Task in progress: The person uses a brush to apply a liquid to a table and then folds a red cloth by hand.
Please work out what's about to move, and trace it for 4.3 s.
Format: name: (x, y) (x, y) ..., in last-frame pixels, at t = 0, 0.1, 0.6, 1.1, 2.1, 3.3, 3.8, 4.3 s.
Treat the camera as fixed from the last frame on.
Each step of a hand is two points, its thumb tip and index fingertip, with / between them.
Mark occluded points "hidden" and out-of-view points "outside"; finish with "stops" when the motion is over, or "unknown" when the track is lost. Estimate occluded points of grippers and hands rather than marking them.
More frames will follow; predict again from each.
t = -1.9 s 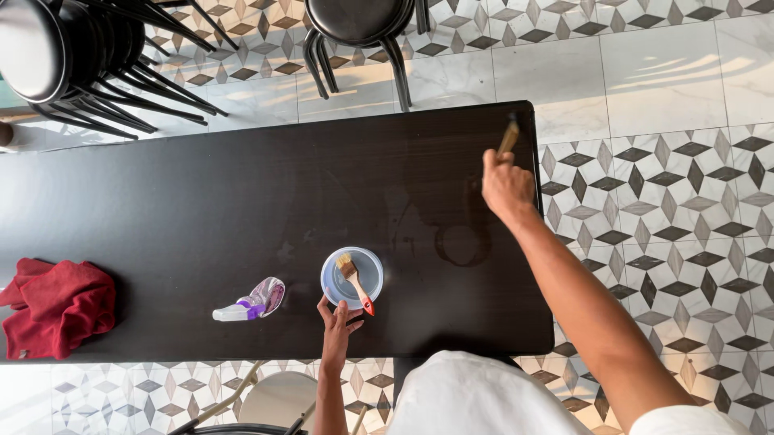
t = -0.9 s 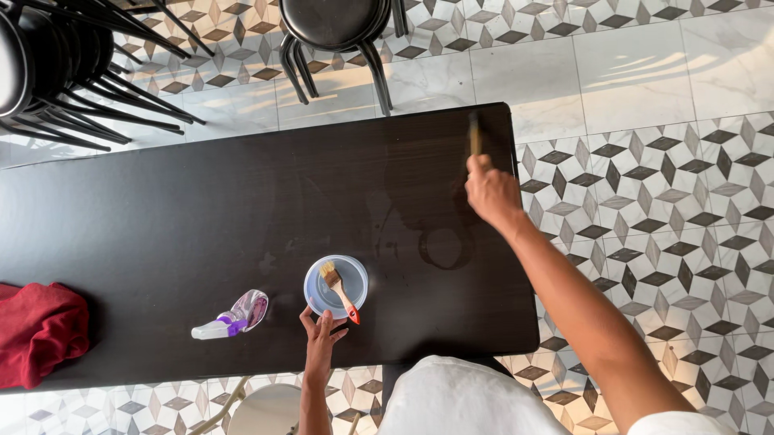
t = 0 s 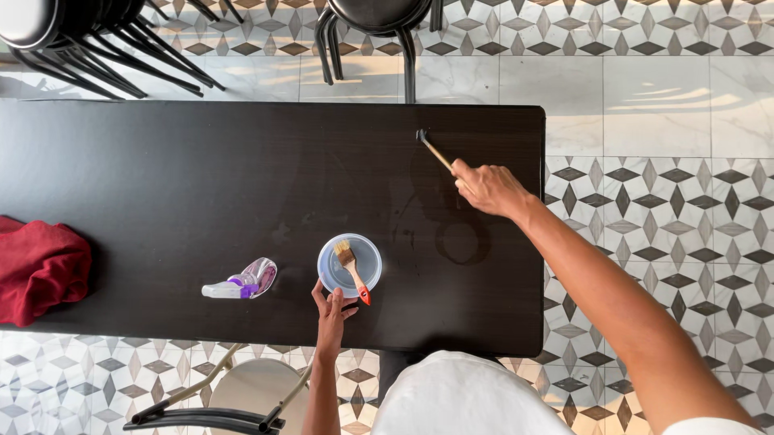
long thin wooden brush: (446, 163) (443, 166) (437, 179) (472, 241) (511, 261) (528, 155) (480, 160) (452, 239)
left hand: (337, 288)/(325, 278) (335, 287)/(324, 277) (338, 285)/(324, 274) (338, 286)/(325, 272) (342, 289)/(329, 274) (350, 296)/(339, 281) stops
right hand: (458, 184)/(462, 174) (460, 184)/(462, 175) (445, 196)/(452, 191) (472, 266)/(480, 260) (503, 278)/(514, 272) (509, 177)/(525, 167) (472, 189)/(482, 179) (457, 254)/(461, 247)

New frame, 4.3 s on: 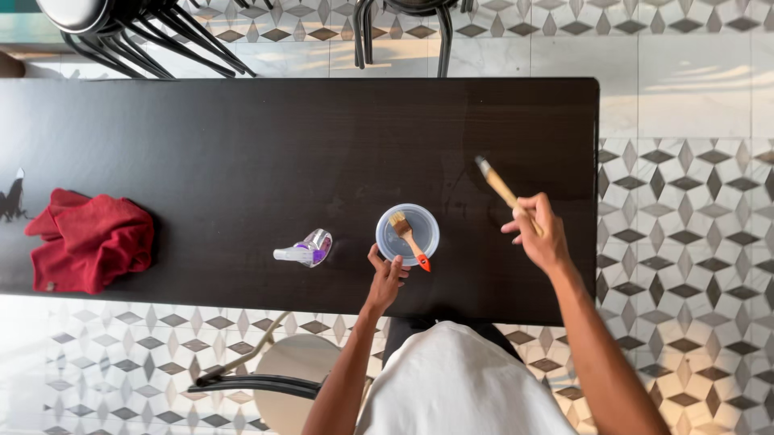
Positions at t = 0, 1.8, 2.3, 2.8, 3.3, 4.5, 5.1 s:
long thin wooden brush: (509, 197) (423, 270) stops
red cloth: (87, 243) (66, 276) (68, 250) (331, 144) (512, 177) (622, 308) (635, 203)
left hand: (398, 255)/(378, 243) (14, 284)/(12, 283) outside/(0, 214) (148, 159)/(142, 138) (464, 104)/(493, 69) (606, 334)/(583, 306) (619, 263)/(621, 243)
right hand: (517, 210)/(519, 204) (455, 228)/(468, 211) (168, 212)/(154, 169) (371, 121)/(393, 114) (578, 204)/(603, 166) (701, 341)/(689, 325) outside/(767, 243)

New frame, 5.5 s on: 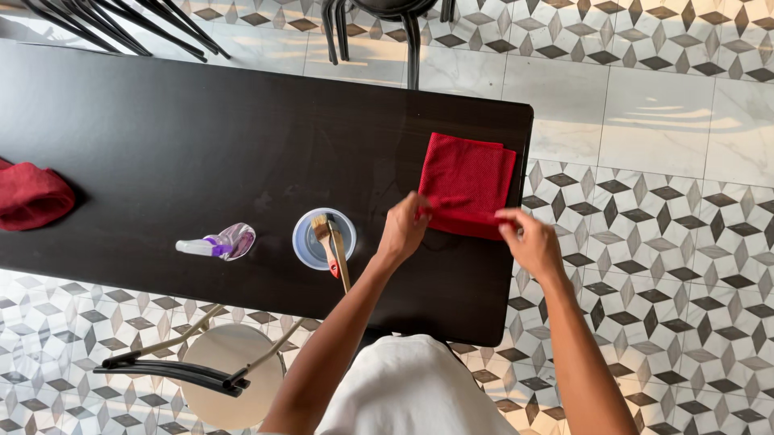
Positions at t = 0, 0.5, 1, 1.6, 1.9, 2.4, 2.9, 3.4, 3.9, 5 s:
red cloth: (467, 186) (465, 169) (493, 116) (445, 169) (439, 120) (501, 106) (461, 167) (437, 118) (441, 136) (486, 140)
left hand: (429, 212)/(425, 199) (454, 180)/(454, 155) (487, 122)/(487, 98) (434, 178)/(434, 153) (428, 131)/(425, 107) (491, 118)/(491, 93) (443, 178)/(446, 153) (424, 130)/(423, 108) (431, 152)/(428, 127) (478, 152)/(480, 125)
right hand: (503, 224)/(503, 211) (455, 184)/(463, 157) (488, 130)/(497, 104) (436, 182)/(445, 154) (432, 135)/(432, 104) (494, 120)/(501, 95) (442, 182)/(456, 157) (426, 129)/(428, 99) (433, 149)/(434, 119) (479, 151)/(489, 124)

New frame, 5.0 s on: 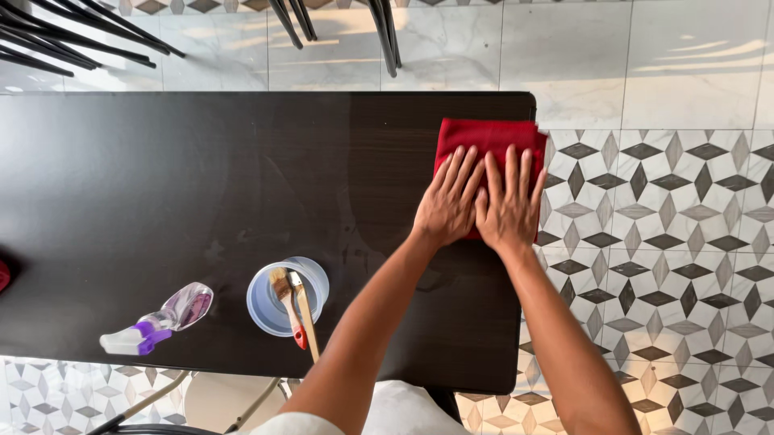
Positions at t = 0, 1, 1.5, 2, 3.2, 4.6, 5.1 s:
red cloth: (489, 176) (419, 147) (469, 222) (483, 155) (427, 133) (424, 159) (424, 141)
left hand: (478, 194)/(479, 157) (407, 157)/(400, 123) (465, 239)/(458, 204) (479, 167)/(476, 130) (418, 142)/(411, 105) (408, 173)/(408, 140) (413, 151)/(410, 117)
right hand: (481, 191)/(491, 155) (408, 155)/(411, 119) (465, 232)/(465, 199) (484, 164)/(487, 128) (418, 137)/(419, 94) (405, 167)/(416, 124) (411, 147)/(415, 108)

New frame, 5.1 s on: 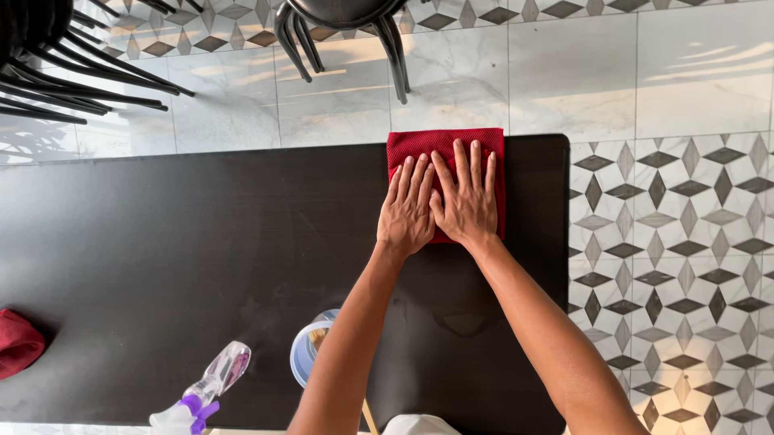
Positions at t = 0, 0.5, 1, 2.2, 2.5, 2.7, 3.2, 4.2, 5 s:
red cloth: (446, 185) (485, 242) (509, 167) (433, 175) (431, 179) (434, 189) (489, 253) (493, 202) (430, 159)
left hand: (436, 197)/(430, 162) (476, 259)/(470, 223) (500, 179)/(497, 140) (419, 190)/(415, 156) (417, 183)/(412, 148) (423, 207)/(415, 172) (478, 266)/(472, 231) (484, 221)/(481, 186) (423, 168)/(415, 135)
right hand: (433, 191)/(435, 152) (479, 250)/(477, 212) (503, 166)/(508, 130) (421, 181)/(422, 142) (420, 175)/(420, 136) (424, 193)/(422, 156) (484, 256)/(481, 224) (490, 211)/(492, 177) (425, 161)/(419, 124)

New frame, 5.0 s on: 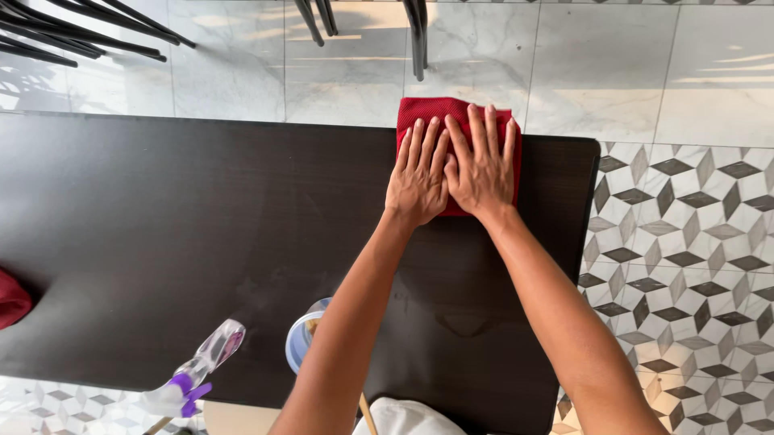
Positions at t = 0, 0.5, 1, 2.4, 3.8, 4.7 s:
red cloth: (457, 157) (547, 185) (468, 253) (509, 268) (540, 201) (465, 151)
left hand: (449, 166)/(444, 129) (542, 211)/(548, 168) (449, 269)/(450, 233) (490, 282)/(493, 246) (537, 225)/(543, 185) (449, 169)/(450, 131)
right hand: (451, 158)/(451, 117) (550, 198)/(562, 160) (451, 261)/(460, 224) (490, 270)/(504, 237) (542, 214)/(554, 177) (455, 156)/(461, 112)

